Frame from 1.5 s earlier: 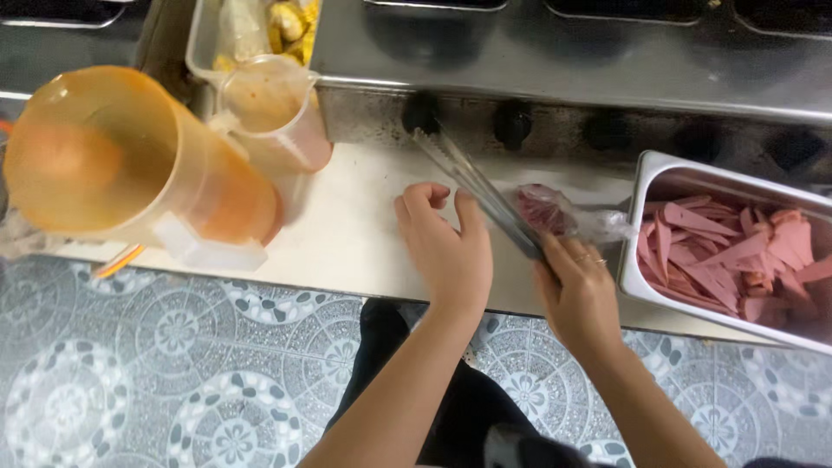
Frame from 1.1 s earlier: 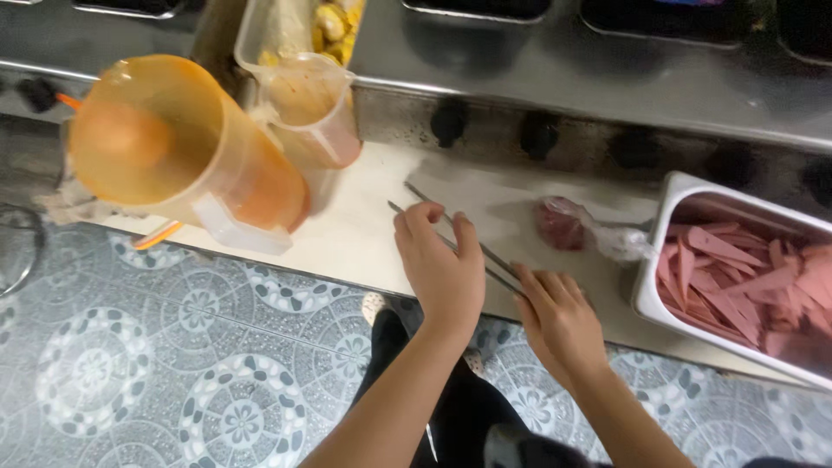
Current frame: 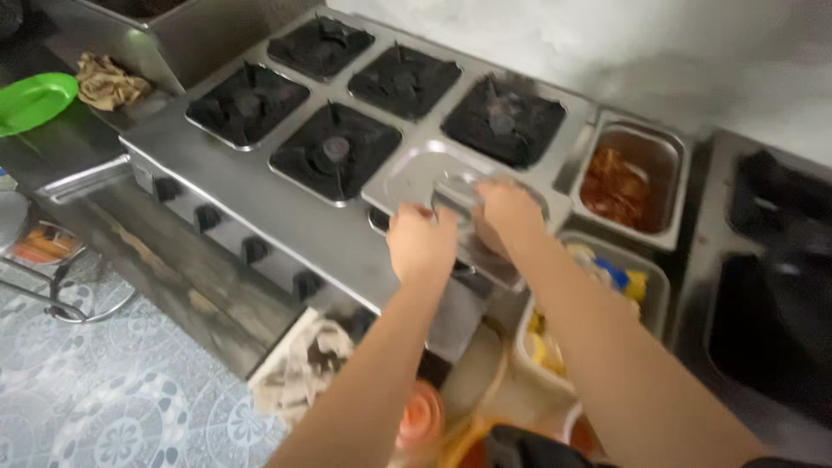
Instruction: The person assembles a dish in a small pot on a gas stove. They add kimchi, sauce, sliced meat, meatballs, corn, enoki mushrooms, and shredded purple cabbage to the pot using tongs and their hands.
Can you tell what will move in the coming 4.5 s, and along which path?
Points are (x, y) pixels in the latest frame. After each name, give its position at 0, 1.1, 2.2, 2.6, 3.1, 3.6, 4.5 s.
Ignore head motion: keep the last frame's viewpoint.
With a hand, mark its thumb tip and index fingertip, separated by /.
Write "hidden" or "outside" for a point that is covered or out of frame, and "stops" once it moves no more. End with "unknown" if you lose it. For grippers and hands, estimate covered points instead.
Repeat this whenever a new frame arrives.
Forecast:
rectangular steel pan lid: (458, 205) (641, 172) (632, 176) stops
red sauce squeeze bottle: (416, 423) (416, 423) (416, 423) (404, 415) (287, 424) outside outside
left hand: (446, 207)/(427, 212) (633, 201)/(617, 194) (404, 348)/(408, 344) (411, 458)/(402, 386) (305, 463)/(251, 363) unknown
right hand: (479, 211)/(479, 196) (629, 189)/(638, 178) (790, 415)/(681, 378) outside outside outside outside

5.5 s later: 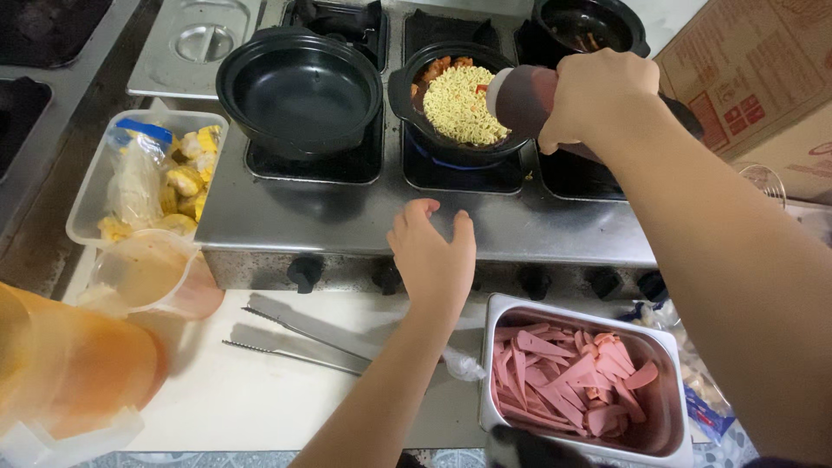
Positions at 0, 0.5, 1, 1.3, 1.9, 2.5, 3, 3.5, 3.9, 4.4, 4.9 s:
red sauce squeeze bottle: (546, 109) (548, 112) (549, 110) (550, 111) (552, 107) (551, 108) (553, 109) (561, 136) (412, 259) outside outside
left hand: (461, 217)/(434, 206) (469, 223)/(443, 213) (471, 223)/(446, 214) (473, 225)/(449, 215) (474, 222)/(451, 213) (473, 222)/(451, 213) (471, 223)/(447, 214) (462, 244)/(437, 231) (404, 292)/(359, 256) outside outside
right hand: (557, 152)/(576, 98) (551, 159)/(576, 100) (552, 157)/(585, 101) (553, 157)/(581, 100) (555, 155)/(582, 98) (554, 156)/(582, 102) (552, 157)/(589, 105) (532, 160)/(556, 131) (394, 296)/(409, 244) outside outside

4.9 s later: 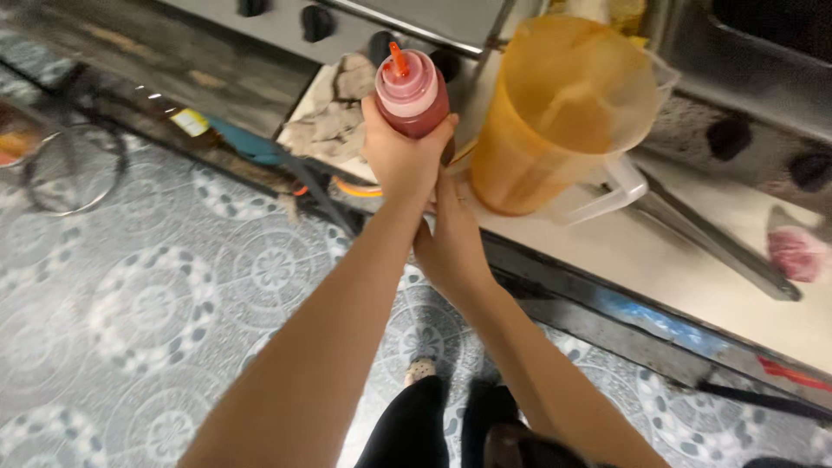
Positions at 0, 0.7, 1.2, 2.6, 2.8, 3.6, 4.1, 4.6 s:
red sauce squeeze bottle: (413, 101) (449, 92) (449, 92) hidden hidden hidden hidden hidden
small clear plastic meat bag: (798, 251) (798, 251) (773, 259) outside outside outside outside outside
raw red meat slices: (798, 254) (798, 254) (763, 255) hidden hidden hidden hidden outside
left hand: (453, 118)/(393, 93) (443, 192)/(411, 178) (733, 300)/(722, 291) outside outside outside outside outside
right hand: (406, 212)/(422, 157) (568, 277)/(560, 267) (792, 259)/(803, 264) outside outside outside outside outside

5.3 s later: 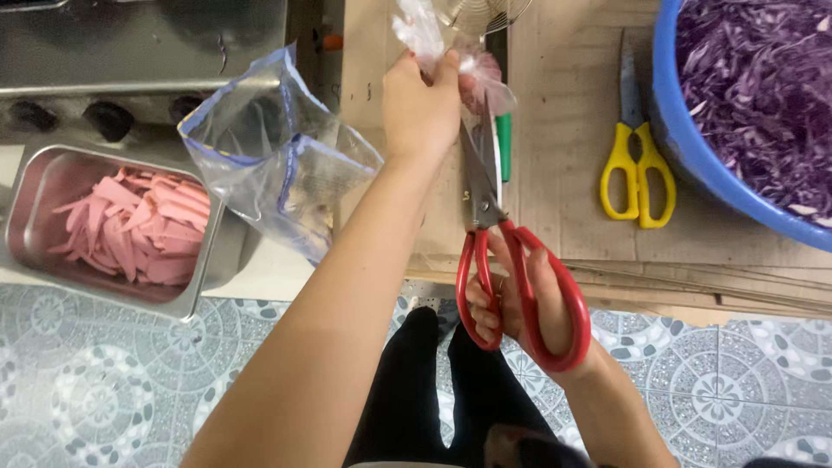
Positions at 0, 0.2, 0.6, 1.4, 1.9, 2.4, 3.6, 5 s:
small clear plastic meat bag: (481, 81) (505, 116) (534, 118) (554, 157) (562, 150) (571, 143) outside outside
red-handled scissors: (501, 241) (497, 219) (504, 180) (511, 156) (573, 133) (641, 173) hidden hidden
knotted top of plastic bag: (420, 31) (422, 45) (439, 54) (408, 66) (428, 87) (471, 73) hidden hidden
raw red meat slices: (481, 81) (509, 117) (536, 121) (554, 161) (563, 154) (572, 147) outside outside
left hand: (454, 55)/(452, 76) (452, 70)/(454, 78) (466, 79)/(473, 73) (442, 73)/(456, 78) (471, 121)/(434, 111) (561, 123)/(557, 127) outside outside
right hand: (543, 242)/(467, 236) (541, 221)/(459, 209) (537, 180)/(467, 193) (523, 165)/(496, 198) (561, 135)/(551, 146) (619, 196)/(662, 166) (63, 156)/(0, 155) outside

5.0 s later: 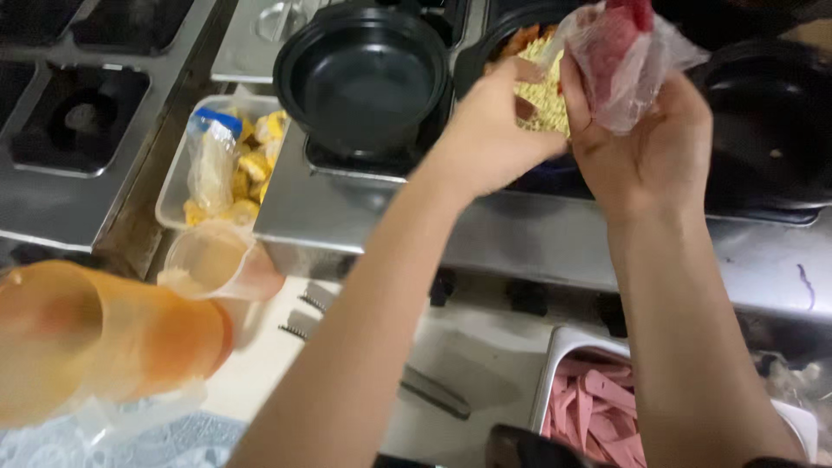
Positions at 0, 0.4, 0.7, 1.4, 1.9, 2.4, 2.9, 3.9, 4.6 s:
small clear plastic meat bag: (624, 62) (639, 18) (629, 47) (630, 61) (610, 56) (578, 68) (582, 66) (444, 238) (160, 377)
raw red meat slices: (619, 39) outside (620, 25) (565, 66) (565, 66) (565, 66) (565, 66) (565, 66) hidden
left hand: (554, 128)/(542, 65) (619, 33)/(586, 30) (596, 98)/(580, 109) (611, 136)/(607, 147) (610, 97)/(606, 114) (630, 95)/(628, 111) (600, 131)/(605, 148) (407, 247)/(422, 252) (100, 424)/(127, 412)
right hand: (650, 63)/(619, 33) (646, 29)/(631, 3) (645, 48)/(640, 8) (630, 54)/(633, 15) (631, 3)/outside (588, 53)/(588, 28) unknown

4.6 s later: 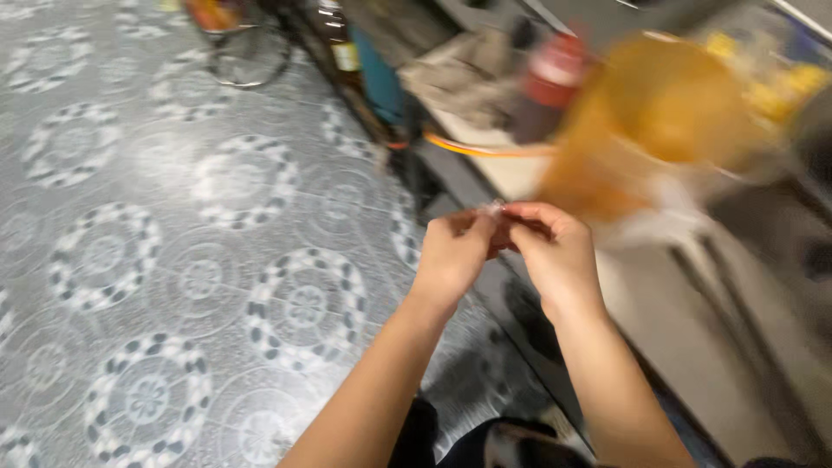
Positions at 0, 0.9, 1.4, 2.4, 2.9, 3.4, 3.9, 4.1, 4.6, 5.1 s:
small clear plastic meat bag: (495, 212) (192, 58) outside outside outside outside hidden hidden hidden hidden
left hand: (492, 215)/(501, 221) (125, 27)/(139, 30) outside outside outside outside outside/(6, 53) outside (20, 244)/(49, 256) (286, 386)/(298, 394)
right hand: (512, 225)/(506, 209) (169, 22)/(167, 20) outside outside outside outside outside outside outside (244, 461)/(268, 415)

